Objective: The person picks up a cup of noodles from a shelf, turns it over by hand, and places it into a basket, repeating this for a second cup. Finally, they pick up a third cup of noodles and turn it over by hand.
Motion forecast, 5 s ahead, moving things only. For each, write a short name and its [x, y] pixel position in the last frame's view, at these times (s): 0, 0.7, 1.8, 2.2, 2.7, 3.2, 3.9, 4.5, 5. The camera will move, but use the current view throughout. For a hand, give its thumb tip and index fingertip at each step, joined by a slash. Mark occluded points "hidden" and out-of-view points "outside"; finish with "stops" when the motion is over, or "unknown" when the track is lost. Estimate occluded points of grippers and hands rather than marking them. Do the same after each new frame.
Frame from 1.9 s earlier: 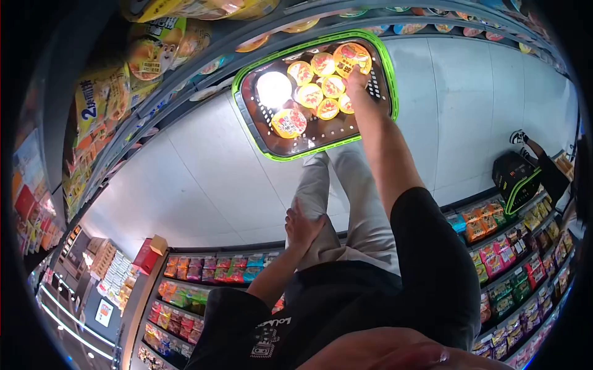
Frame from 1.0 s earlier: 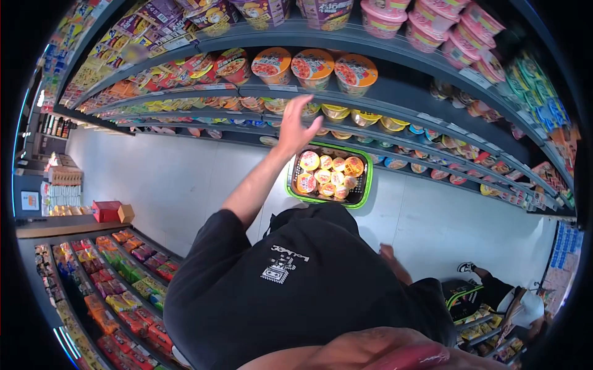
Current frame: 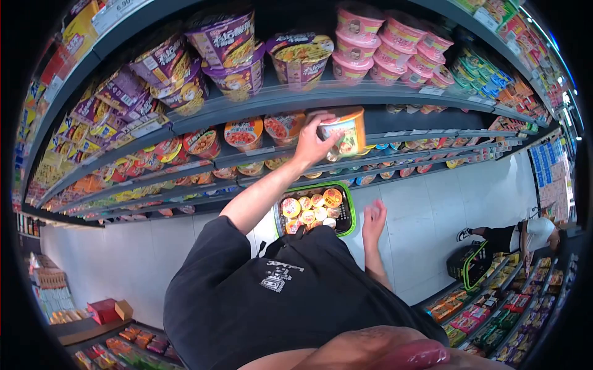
orange cup of tomato noodles: [342, 133] [349, 188] [346, 191] [347, 193] [348, 201] [352, 199] [351, 197] [346, 201] [346, 204]
left hand: [340, 135]/[332, 120] [348, 220]/[300, 164] [361, 222]/[300, 167] [358, 224]/[298, 171] [356, 222]/[298, 172] [366, 234]/[304, 173] [358, 222]/[307, 174] [361, 225]/[302, 176] [363, 231]/[302, 179]
right hand: [365, 212]/[378, 202] [376, 219]/[376, 143] [391, 223]/[378, 154] [391, 224]/[381, 159] [395, 224]/[378, 164] [399, 218]/[380, 163] [402, 217]/[386, 163] [396, 214]/[384, 165] [395, 211]/[382, 166]

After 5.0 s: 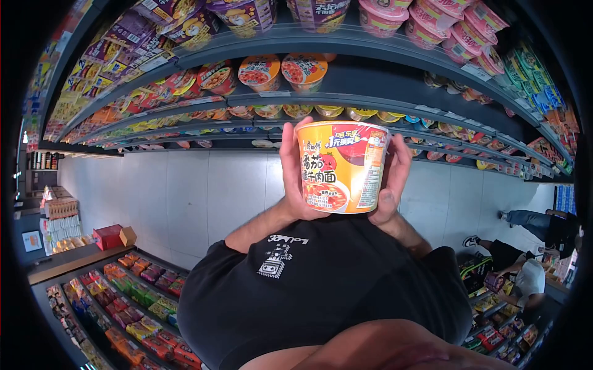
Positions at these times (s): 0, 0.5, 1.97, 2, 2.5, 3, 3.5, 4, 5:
left hand: [345, 205]/[290, 126] [347, 204]/[289, 120] [345, 198]/[288, 123] [346, 197]/[289, 122] [347, 195]/[290, 125] [346, 200]/[283, 127] [344, 202]/[272, 130] [347, 194]/[281, 129] [350, 196]/[288, 128]
right hand: [390, 194]/[393, 134] [388, 186]/[391, 131] [383, 196]/[397, 136] [382, 201]/[397, 136] [351, 223]/[396, 137] [370, 223]/[392, 133] [363, 220]/[384, 132] [371, 215]/[388, 130] [369, 198]/[394, 131]

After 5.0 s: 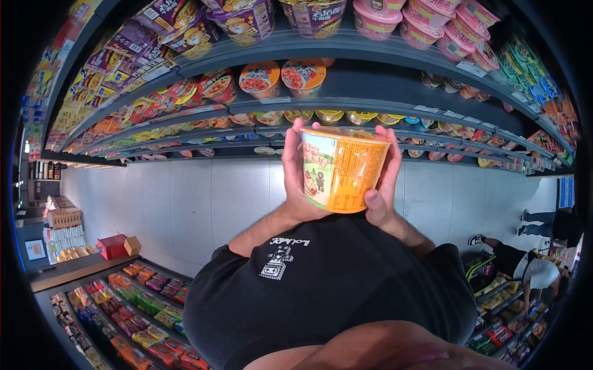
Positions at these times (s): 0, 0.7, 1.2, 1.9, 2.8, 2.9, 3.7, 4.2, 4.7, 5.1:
orange cup of tomato noodles: [343, 169] [345, 169] [343, 172] [358, 158] [356, 170] [359, 170] [357, 158] [351, 160] [332, 157] [338, 148]
left hand: [353, 196]/[290, 132] [345, 204]/[289, 142] [355, 203]/[294, 170] [340, 196]/[315, 150] [335, 208]/[322, 164] [339, 205]/[317, 162] [347, 196]/[312, 138] [305, 167]/[341, 147] [289, 177]/[333, 148] [299, 166]/[324, 141]
right hand: [372, 196]/[393, 131] [394, 185]/[387, 128] [388, 185]/[373, 133] [363, 202]/[404, 137] [396, 181]/[396, 138] [374, 193]/[406, 139] [378, 192]/[382, 138] [357, 205]/[394, 156] [371, 191]/[383, 134] [368, 188]/[372, 133]

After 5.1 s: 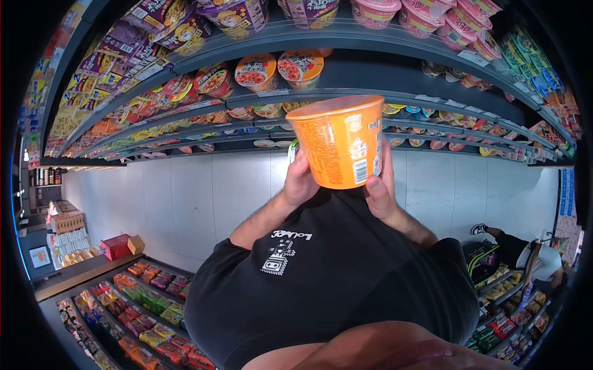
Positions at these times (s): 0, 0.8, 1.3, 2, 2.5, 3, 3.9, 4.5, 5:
orange cup of tomato noodles: [338, 142] [323, 144] [326, 141] [333, 147] [326, 144] [332, 151] [330, 135] [360, 189] [353, 176]
left hand: [298, 161]/[323, 134] [277, 154]/[319, 128] [278, 149]/[310, 127] [280, 139]/[321, 122] [275, 161]/[313, 126] [331, 195]/[294, 136] [326, 155]/[310, 123] [284, 190]/[276, 181] [245, 259]/[241, 258]
right hand: [370, 182]/[373, 125] [331, 207]/[368, 144] [352, 177]/[366, 127] [332, 186]/[368, 153] [338, 191]/[346, 175] [348, 187]/[376, 162] [335, 152]/[351, 122] [363, 189]/[368, 190] [356, 176]/[362, 176]

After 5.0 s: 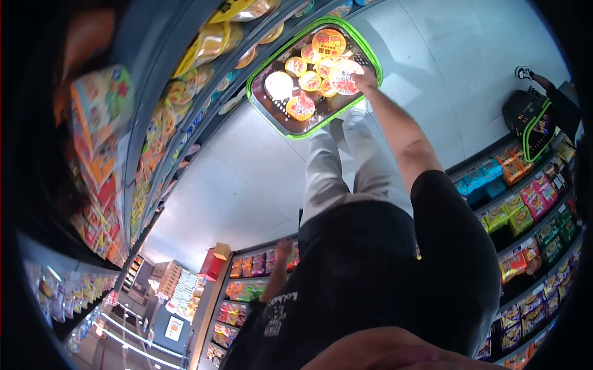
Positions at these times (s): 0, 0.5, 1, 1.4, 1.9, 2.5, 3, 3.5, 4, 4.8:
orange cup of tomato noodles: [75, 145] [75, 145] [75, 145] [75, 145] [75, 145] [68, 154] [159, 331] [147, 352] [151, 366] outside
left hand: [293, 242]/[289, 240] [300, 238]/[297, 238] [300, 230]/[295, 226] [289, 216]/[275, 213] [258, 193]/[243, 186] [229, 205]/[222, 204] [151, 326]/[128, 267] [159, 355]/[121, 291] [160, 364]/[121, 312] outside/[117, 319]
right hand: [350, 75]/[358, 68] [354, 66]/[364, 77] [351, 90]/[355, 79] [417, 130]/[418, 129] [216, 158]/[200, 90] [83, 162]/[51, 135] [173, 368]/[121, 317] outside/[121, 352] outside outside

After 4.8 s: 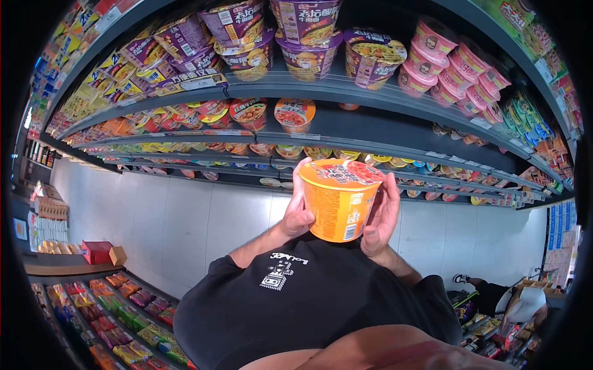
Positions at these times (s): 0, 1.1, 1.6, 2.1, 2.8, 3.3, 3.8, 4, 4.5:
orange cup of tomato noodles: [340, 199] [329, 212] [331, 208] [328, 211] [347, 208] [348, 206] [351, 209] [351, 208] [347, 205]
left hand: [311, 215]/[310, 160] [295, 217]/[319, 168] [285, 204]/[309, 165] [289, 201]/[316, 171] [309, 202]/[319, 167] [309, 206]/[315, 170] [311, 210]/[311, 173] [317, 217]/[312, 178] [320, 216]/[318, 185]
right hand: [368, 232]/[386, 175] [359, 229]/[372, 178] [365, 217]/[371, 181] [356, 232]/[372, 185] [363, 239]/[391, 185] [373, 230]/[393, 185] [384, 226]/[392, 183] [380, 230]/[386, 182] [365, 226]/[389, 182]

